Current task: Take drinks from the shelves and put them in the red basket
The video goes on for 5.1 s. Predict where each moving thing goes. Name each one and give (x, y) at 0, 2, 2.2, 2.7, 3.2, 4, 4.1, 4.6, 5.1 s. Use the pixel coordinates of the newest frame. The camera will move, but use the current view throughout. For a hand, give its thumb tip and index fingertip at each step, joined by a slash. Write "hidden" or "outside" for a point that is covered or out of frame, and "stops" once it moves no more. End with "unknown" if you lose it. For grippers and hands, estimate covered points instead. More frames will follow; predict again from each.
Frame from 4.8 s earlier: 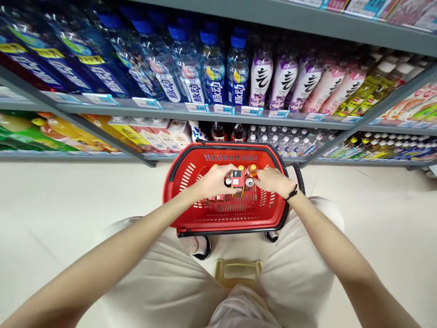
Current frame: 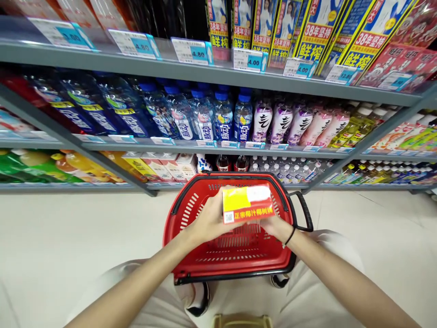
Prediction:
large yellow coconut drink carton with white tab: (246, 205) (235, 186) (233, 186) (228, 191) (238, 189) (240, 203) (240, 198) (248, 185) (239, 203)
left hand: (245, 220)/(241, 194) (233, 180)/(236, 181) (227, 180)/(236, 184) (222, 177)/(232, 180) (243, 202)/(234, 181) (242, 187)/(239, 179) (238, 187)/(240, 175) (237, 185)/(239, 172) (244, 211)/(237, 194)
right hand: (255, 193)/(240, 198) (251, 195)/(243, 186) (239, 220)/(249, 182) (236, 224)/(246, 186) (242, 209)/(243, 189) (248, 206)/(242, 198) (253, 191)/(236, 198) (258, 181)/(237, 190) (243, 221)/(244, 201)

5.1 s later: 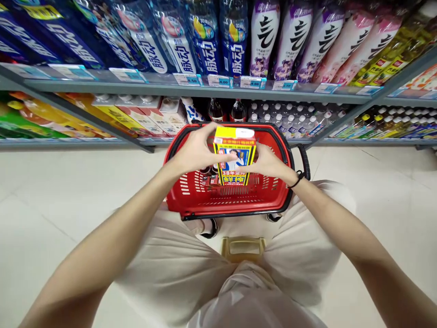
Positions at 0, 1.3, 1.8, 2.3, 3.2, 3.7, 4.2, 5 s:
large yellow coconut drink carton with white tab: (234, 155) hidden hidden (235, 184) stops
large coconut drink carton with yellow cap: hidden hidden hidden hidden hidden hidden (336, 142) (255, 142)
left hand: (236, 158)/(229, 140) (220, 172)/(220, 171) (219, 169)/(223, 168) (217, 169)/(220, 169) (216, 169)/(222, 171) (225, 171)/(225, 170) (253, 160)/(278, 162) (246, 166)/(236, 142)

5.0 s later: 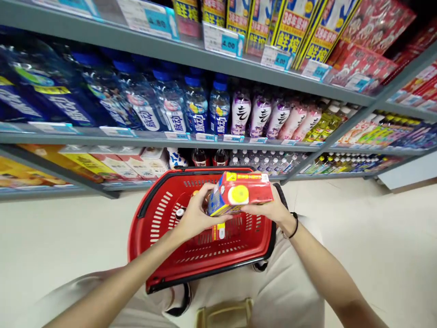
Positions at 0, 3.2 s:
large coconut drink carton with yellow cap: (238, 193) (256, 201)
left hand: (230, 216)/(220, 192) (240, 236)/(251, 221)
right hand: (241, 213)/(242, 184) (258, 178)/(243, 184)

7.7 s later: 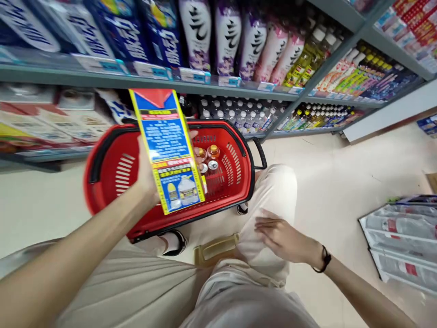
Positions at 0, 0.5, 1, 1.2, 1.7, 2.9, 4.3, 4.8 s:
large coconut drink carton with yellow cap: (169, 150) (193, 147) (201, 147) (205, 141) (224, 156) (210, 162) hidden (202, 182)
left hand: (147, 121)/(198, 137) (154, 120)/(184, 128) (167, 130)/(166, 128) (177, 136)/(175, 118) (201, 164)/(186, 126) (203, 170)/(202, 147) (170, 186)/(173, 179) (171, 181)/(175, 175)
right hand: (258, 236)/(251, 232) (176, 160)/(183, 131) (193, 130)/(186, 142) (203, 126)/(188, 142) (214, 122)/(200, 140) (208, 168)/(205, 153) unknown

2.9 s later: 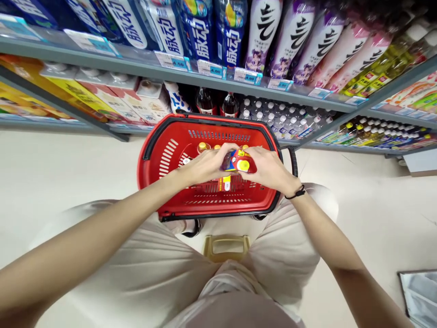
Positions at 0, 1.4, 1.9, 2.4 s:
large coconut drink carton with yellow cap: (238, 162) hidden (230, 183) (230, 183)
left hand: (233, 173)/(237, 149) (201, 181)/(204, 174) (202, 177)/(207, 171) (210, 176)/(210, 172)

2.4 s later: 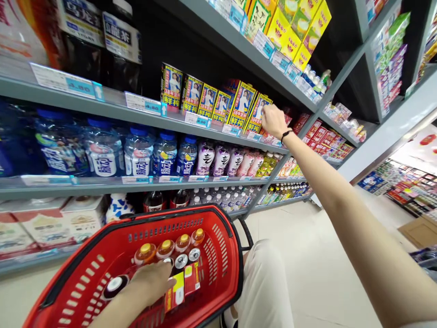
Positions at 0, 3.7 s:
large coconut drink carton with yellow cap: (258, 115) (221, 169)
left hand: (169, 279)/(166, 275) (179, 246)/(177, 216)
right hand: (263, 114)/(260, 114) (220, 199)/(243, 131)

